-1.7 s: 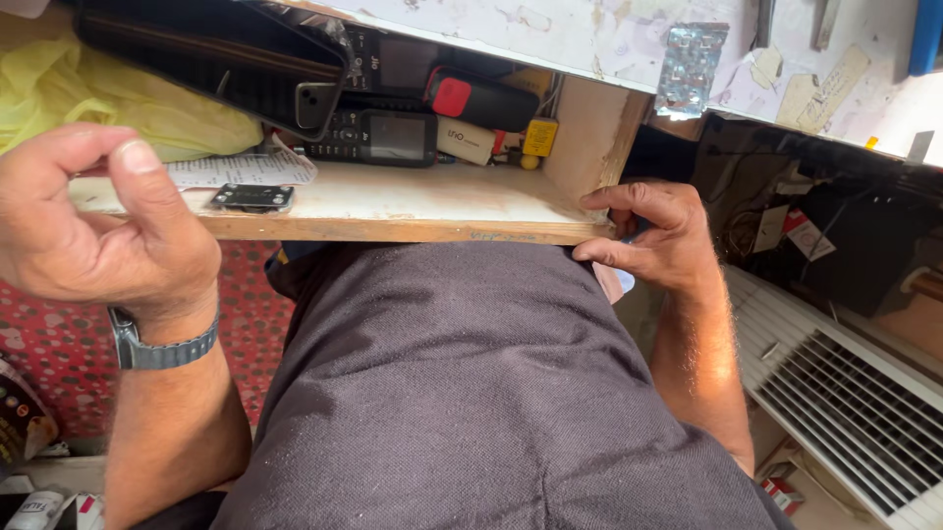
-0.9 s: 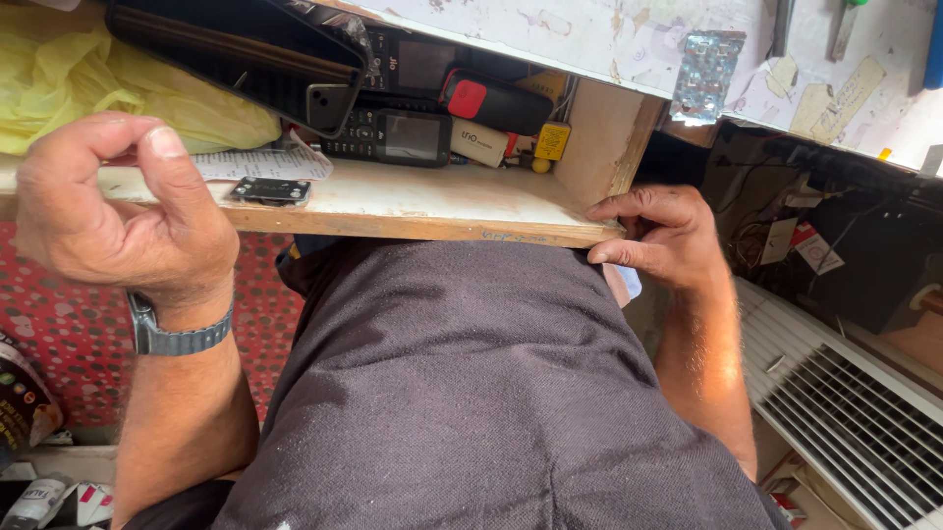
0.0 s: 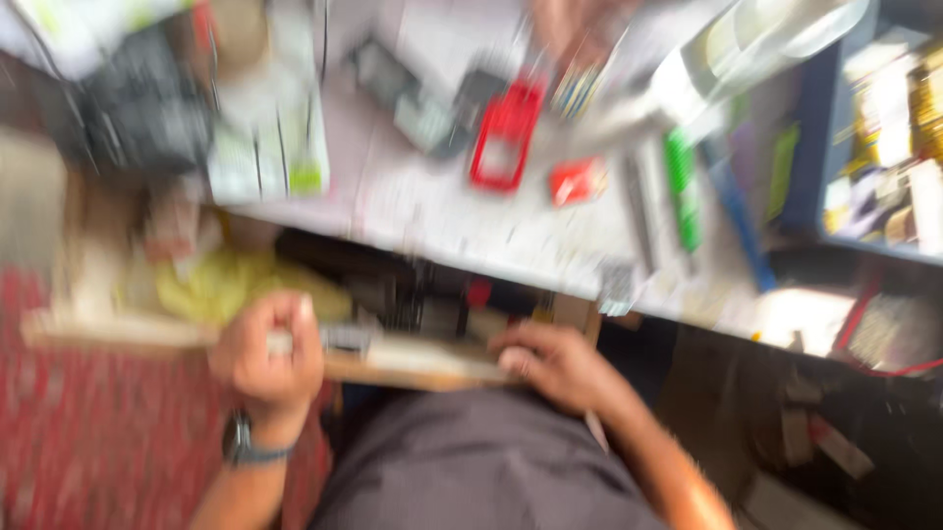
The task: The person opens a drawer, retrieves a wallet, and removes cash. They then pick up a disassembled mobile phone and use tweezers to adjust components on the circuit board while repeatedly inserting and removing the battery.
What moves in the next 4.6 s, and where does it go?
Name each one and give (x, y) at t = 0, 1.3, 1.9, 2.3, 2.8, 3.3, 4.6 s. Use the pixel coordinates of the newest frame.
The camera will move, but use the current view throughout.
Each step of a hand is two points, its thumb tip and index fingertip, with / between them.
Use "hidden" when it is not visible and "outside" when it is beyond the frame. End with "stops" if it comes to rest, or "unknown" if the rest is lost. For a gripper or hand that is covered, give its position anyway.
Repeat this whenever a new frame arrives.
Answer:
right hand: (505, 362)/(495, 347) (498, 353)/(488, 332) stops

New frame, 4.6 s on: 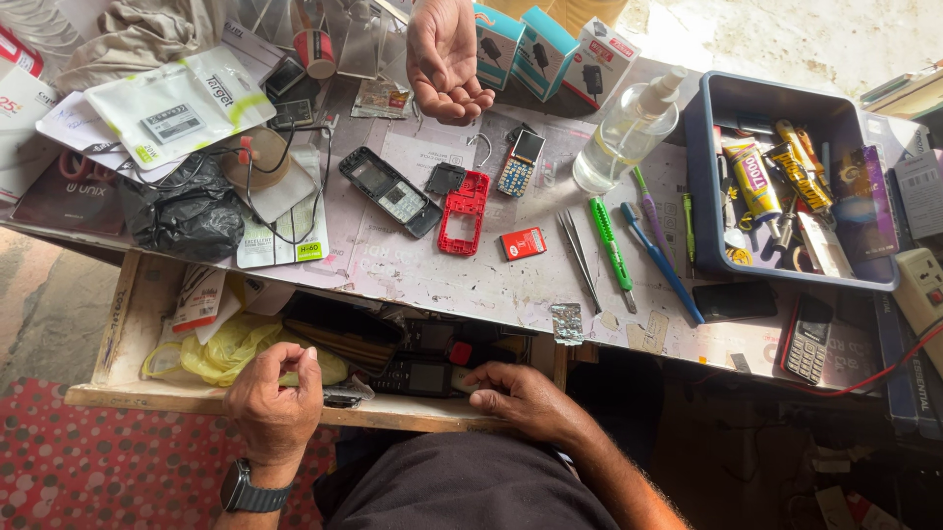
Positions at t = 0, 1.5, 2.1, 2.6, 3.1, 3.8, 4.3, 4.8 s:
left hand: (310, 348)/(298, 348) (371, 384)/(358, 383) (370, 383)/(354, 379) (384, 386)/(369, 379) (398, 423)/(380, 416) (398, 423)/(383, 415) (398, 423)/(383, 409) (398, 423)/(382, 408)
right hand: (471, 399)/(468, 384) (561, 379)/(589, 342) (569, 396)/(590, 362) (604, 467)/(605, 457) (600, 513)/(605, 495) (547, 450)/(550, 420) (554, 453)/(551, 419) (556, 469)/(548, 430)

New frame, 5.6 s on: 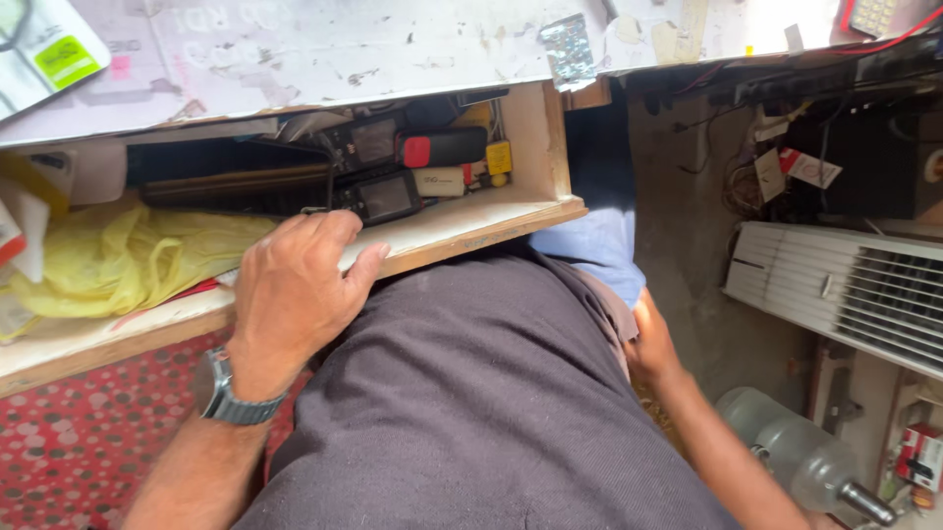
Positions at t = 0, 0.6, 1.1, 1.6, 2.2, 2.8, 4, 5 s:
black wallet: hidden (343, 199) (338, 212) (372, 115) (370, 143) (358, 153) (255, 99) (232, 75)
yellow banknotes: hidden hidden hidden hidden hidden hidden (421, 20) (357, 96)
green banknote: hidden hidden hidden (378, 194) (367, 232) hidden hidden hidden
left hand: (382, 250)/(353, 232) (262, 129)/(345, 85) (182, 168)/(366, 112) (235, 96)/(419, 90) (324, 150)/(424, 162) (404, 249)/(414, 207) (341, 146)/(345, 82) (321, 117)/(310, 43)
right hand: (613, 314)/(598, 270) (402, 250)/(328, 164) (407, 250)/(340, 174) (418, 5)/outside (414, 95)/(396, 72) (396, 209)/(359, 198) (438, 49)/outside (394, 126)/(391, 82)

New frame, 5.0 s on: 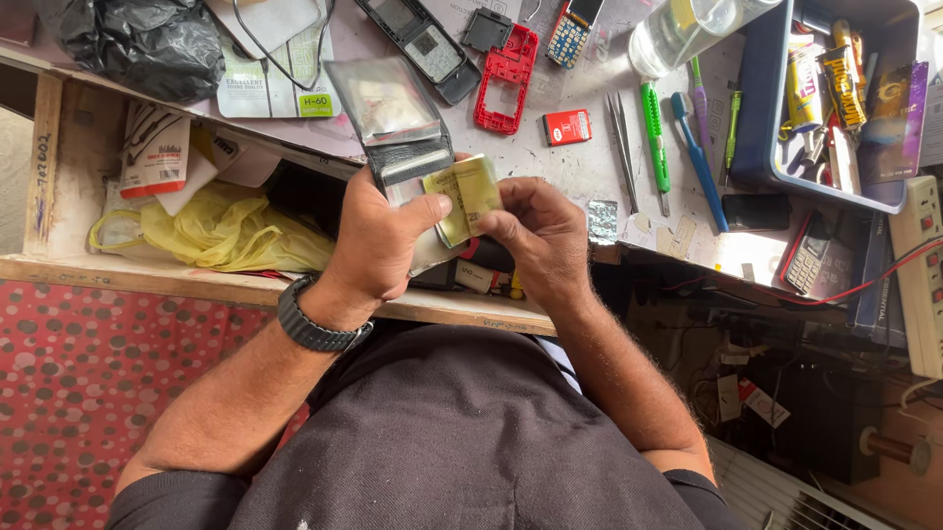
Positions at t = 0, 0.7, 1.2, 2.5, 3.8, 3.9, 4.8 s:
black wallet: (408, 159) (405, 157) (385, 157) (436, 185) (502, 248) (505, 250) hidden
yellow banknotes: (464, 199) (498, 174) (599, 29) hidden hidden hidden hidden
green banknote: hidden (451, 153) (437, 155) (480, 173) (507, 265) hidden hidden
left hand: (446, 201)/(461, 161) (446, 190)/(450, 160) (428, 179)/(444, 145) (448, 232)/(480, 188) (480, 250)/(530, 275) (486, 244)/(533, 276) (606, 368)/(595, 352)
right hand: (480, 225)/(488, 200) (506, 208)/(486, 194) (608, 73)/(616, 82) (510, 162)/(530, 142) (539, 198)/(536, 131) (543, 194)/(545, 145) (622, 396)/(624, 358)

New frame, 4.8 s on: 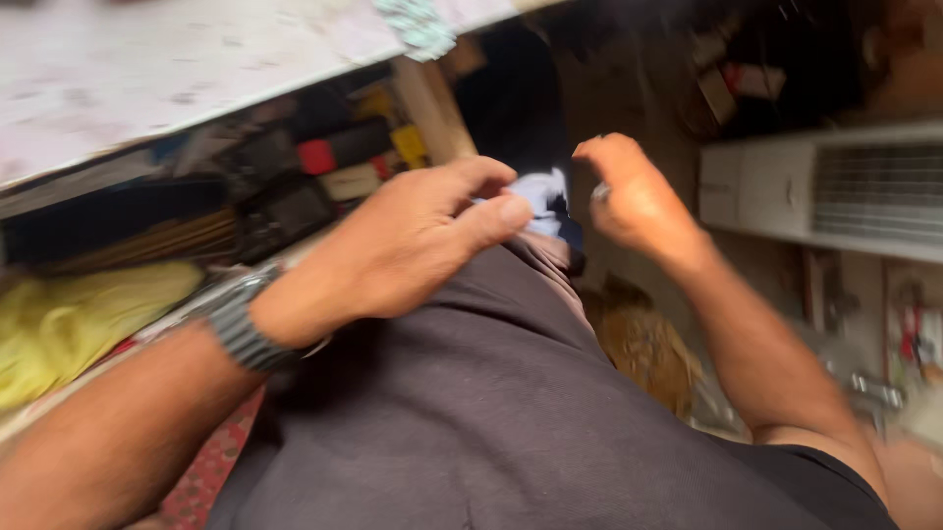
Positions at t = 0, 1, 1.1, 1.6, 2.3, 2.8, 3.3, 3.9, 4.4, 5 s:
wooden drawer: (184, 243) (184, 243) (184, 243) (184, 243) (163, 263) (80, 205) (122, 115) hidden hidden hidden
left hand: (514, 206)/(509, 180) (512, 283)/(495, 253) (511, 293)/(495, 256) (443, 326)/(431, 271) (251, 334)/(246, 329) (114, 210)/(101, 246) (205, 151)/(176, 183) outside outside outside
right hand: (585, 190)/(566, 148) (529, 238)/(522, 206) (530, 223)/(515, 203) (465, 194)/(459, 176) (559, 245)/(556, 248) (470, 89)/(469, 81) (430, 25)/outside outside outside outside

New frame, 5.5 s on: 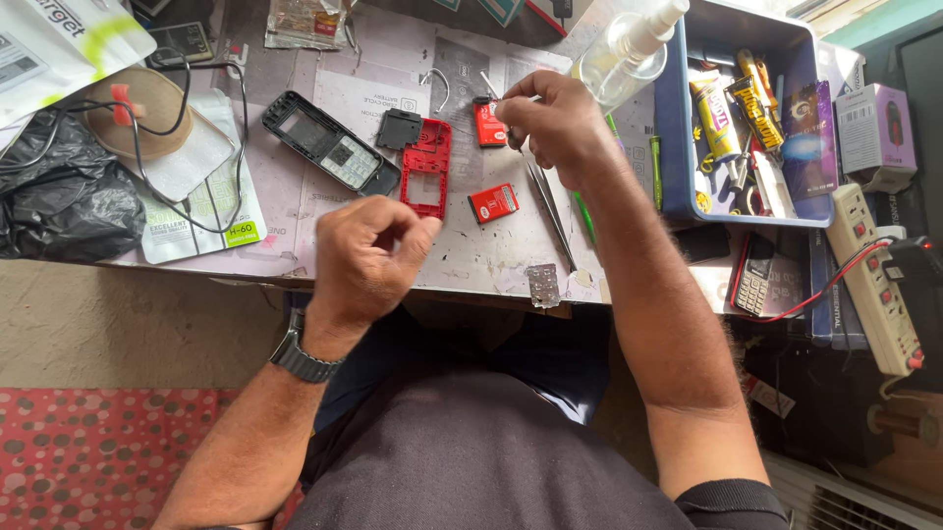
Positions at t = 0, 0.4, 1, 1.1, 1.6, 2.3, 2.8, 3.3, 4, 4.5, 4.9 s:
phone circuit board with screen and keypad: (516, 125) (510, 150) (455, 204) (452, 207) (430, 215) (432, 227) (454, 252) (488, 298) (465, 302) (450, 297) (428, 277)
red phone battery: (489, 124) (489, 124) (489, 124) (489, 124) (489, 124) (503, 149) (530, 209) (476, 238) stops
left hand: (434, 218)/(416, 235) (484, 204)/(495, 198) (448, 209)/(457, 206) (446, 209)/(455, 203) (425, 213)/(436, 203) (433, 225)/(443, 216) (454, 260)/(459, 260) (460, 316)/(468, 307) (450, 310)/(465, 305) (436, 303)/(449, 300) (418, 274)/(430, 272)
right hand: (499, 104)/(503, 102) (535, 120)/(508, 133) (489, 209)/(470, 209) (490, 216)/(474, 214) (490, 135)/(499, 96) (512, 145)/(501, 140) (543, 226)/(542, 212) (480, 264)/(484, 247) (489, 268)/(490, 245) (497, 252)/(496, 230) (466, 252)/(475, 226)

